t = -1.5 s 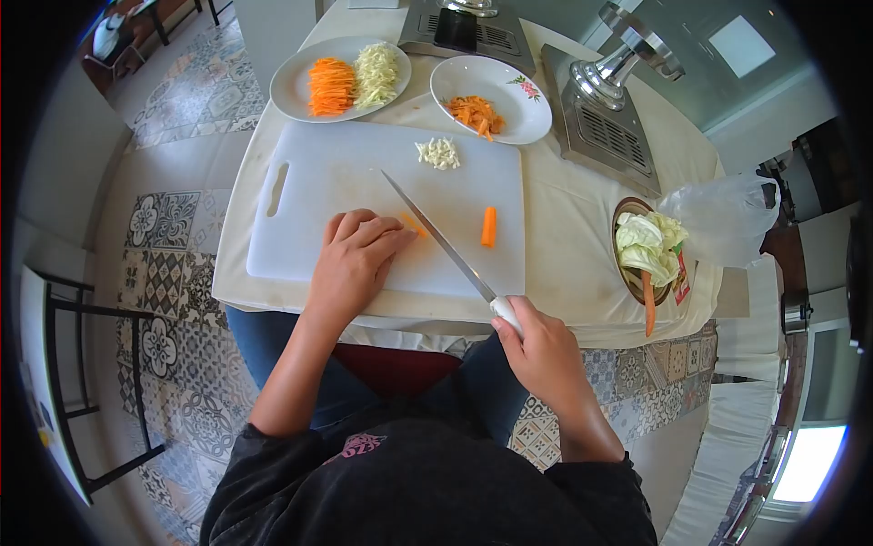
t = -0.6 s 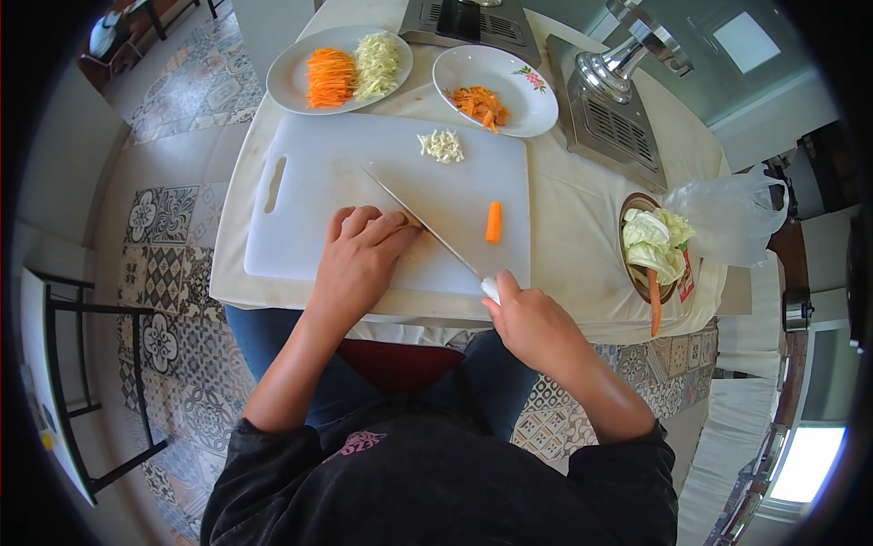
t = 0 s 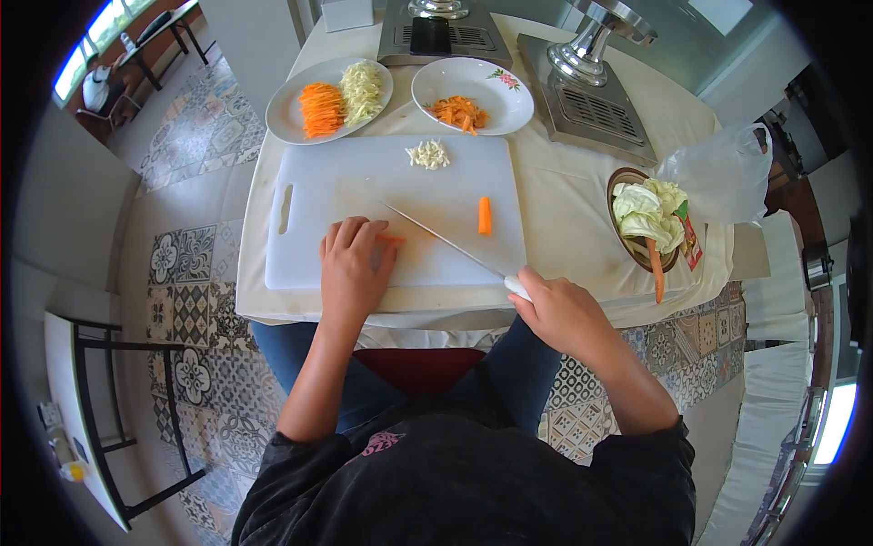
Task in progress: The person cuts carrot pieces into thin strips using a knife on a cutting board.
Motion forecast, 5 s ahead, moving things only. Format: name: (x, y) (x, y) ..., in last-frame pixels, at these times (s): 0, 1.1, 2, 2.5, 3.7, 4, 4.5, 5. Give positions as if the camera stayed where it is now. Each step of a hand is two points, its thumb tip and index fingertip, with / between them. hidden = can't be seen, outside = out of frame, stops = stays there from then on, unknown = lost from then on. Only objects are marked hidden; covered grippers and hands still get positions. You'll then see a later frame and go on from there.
white-handled kitchen knife: (467, 254) (459, 243) (456, 239) (457, 241) (447, 246) (441, 252) (439, 253) (429, 250)
carrot piece cut into thin strips: (390, 240) (410, 238) (411, 234) (409, 235) (409, 231) (407, 235) stops
left hand: (384, 242)/(390, 226) (412, 250)/(421, 226) (408, 241)/(411, 218) (391, 252)/(394, 231) (401, 243)/(392, 228) (403, 247)/(399, 234) stops
right hand: (513, 298)/(529, 288) (495, 289)/(516, 294) (496, 287)/(515, 294) (500, 288)/(521, 291) (489, 290)/(507, 284) (488, 301)/(507, 295) (489, 304)/(505, 298) (480, 300)/(492, 292)

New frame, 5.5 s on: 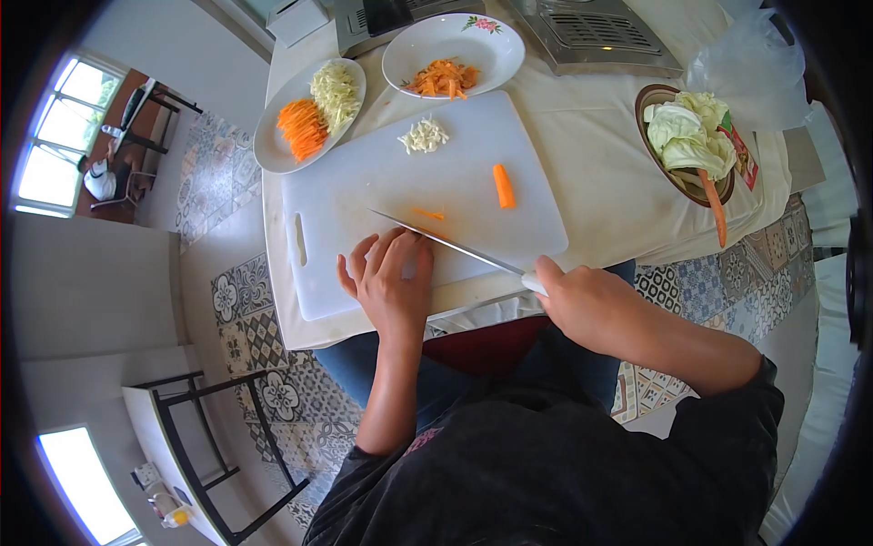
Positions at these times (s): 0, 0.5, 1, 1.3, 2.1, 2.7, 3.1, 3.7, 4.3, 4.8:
white-handled kitchen knife: (469, 253) (452, 242) (473, 235) (475, 257) (510, 262) (481, 257) (482, 257) (454, 242) (490, 247) (477, 246)
carrot piece cut into thin strips: (420, 235) (417, 233) (424, 234) (426, 233) (426, 232) (432, 225) stops
left hand: (415, 247)/(412, 240) (415, 247)/(411, 241) (416, 248)/(415, 236) (418, 247)/(417, 235) (424, 244)/(417, 236) (428, 237)/(426, 231) stops
right hand: (546, 293)/(554, 283) (530, 281)/(532, 268) (544, 288)/(561, 276) (537, 315)/(559, 306) (570, 331)/(589, 323) (541, 322)/(560, 315) (542, 318)/(561, 310) (525, 300)/(530, 288) (551, 304)/(567, 294) (534, 306)/(552, 297)

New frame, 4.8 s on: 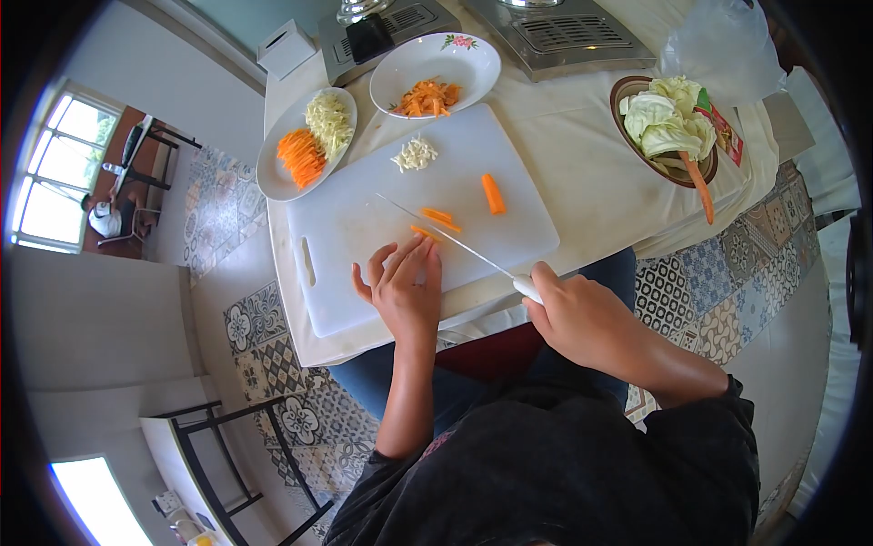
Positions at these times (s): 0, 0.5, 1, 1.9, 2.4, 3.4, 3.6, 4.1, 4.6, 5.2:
white-handled kitchen knife: (471, 251) (457, 256) (457, 252) (461, 247) (487, 262) (463, 254) (460, 252) (453, 247) (478, 257) (464, 248)
right hand: (530, 302)/(547, 292) (517, 304)/(533, 291) (521, 297)/(533, 286) (527, 294)/(540, 280) (554, 311)/(569, 305) (529, 298)/(542, 282) (526, 294)/(537, 276) (517, 290)/(531, 277) (551, 302)/(562, 289) (528, 291)/(536, 273)

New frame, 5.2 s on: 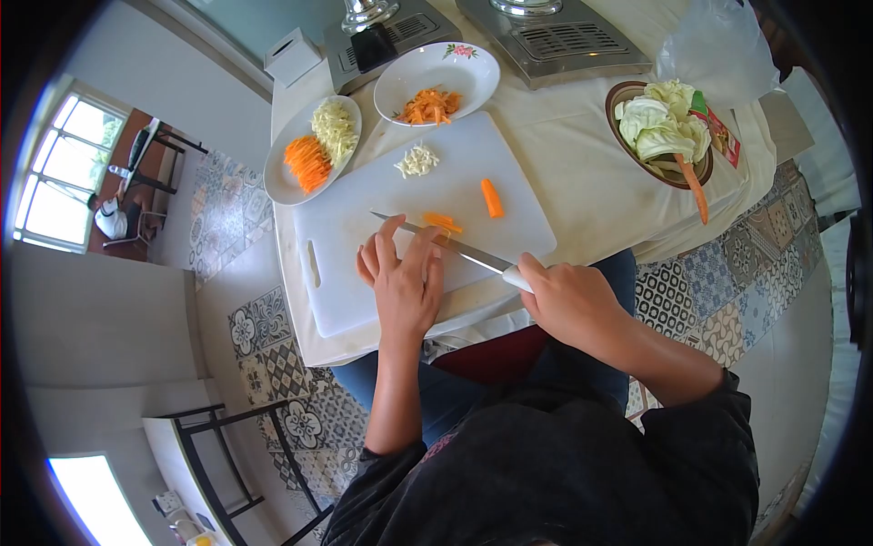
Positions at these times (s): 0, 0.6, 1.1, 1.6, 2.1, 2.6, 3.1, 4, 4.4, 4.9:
white-handled kitchen knife: (464, 250) (474, 266) (525, 247) (485, 234) (480, 232) (488, 232) (478, 240) stops
left hand: (429, 256)/(433, 235) (408, 247)/(404, 224) (449, 253)/(448, 228) (433, 253)/(431, 229) (435, 244)/(434, 223) (424, 252)/(420, 232) (445, 256)/(444, 236) stops
right hand: (525, 291)/(533, 274) (545, 310)/(553, 293) (572, 291)/(582, 279) (536, 278)/(546, 267) (534, 278)/(545, 268) (542, 275)/(557, 266) (536, 279)/(551, 270) (530, 278)/(545, 267) (530, 277)/(546, 271) (529, 283)/(542, 274)

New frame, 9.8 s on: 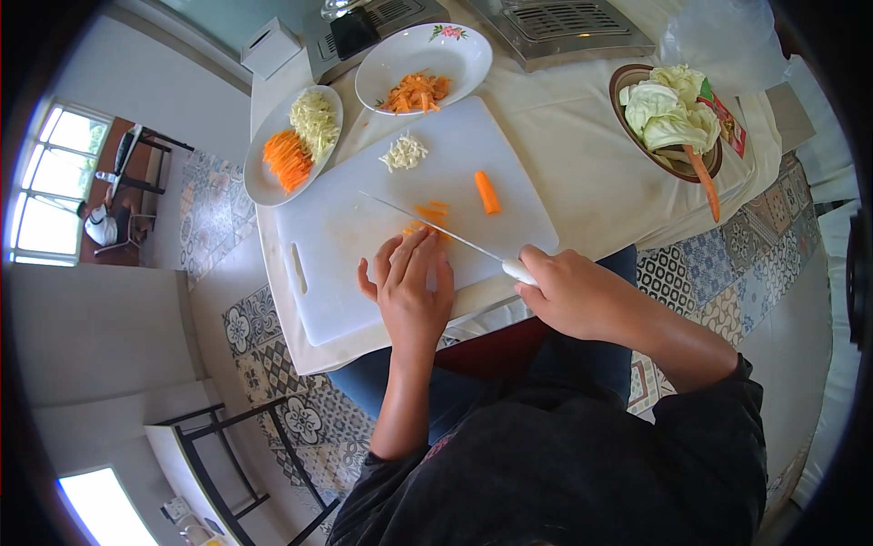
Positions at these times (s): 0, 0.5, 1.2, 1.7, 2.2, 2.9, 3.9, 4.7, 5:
white-handled kitchen knife: (461, 240) (463, 242) (446, 240) (475, 232) (492, 224) (527, 242) (560, 320) (483, 292) (343, 216)
carrot piece cut into thin strips: (427, 221) (426, 221) (429, 224) (425, 228) (424, 230) (428, 229) (427, 229) (372, 212) (261, 157)
left hand: (435, 258)/(434, 237) (436, 256)/(435, 237) (434, 259)/(433, 245) (432, 260)/(428, 243) (400, 252)/(397, 202) (424, 240)/(417, 208) (426, 246)/(420, 223) (373, 219)/(371, 204) (275, 155)/(271, 147)
right hand: (521, 287)/(539, 276) (523, 289)/(539, 280) (511, 280)/(522, 266) (534, 276)/(550, 266) (542, 280)/(555, 277) (567, 299)/(572, 303) (609, 356)/(611, 367) (523, 326)/(534, 336) (363, 225)/(382, 244)

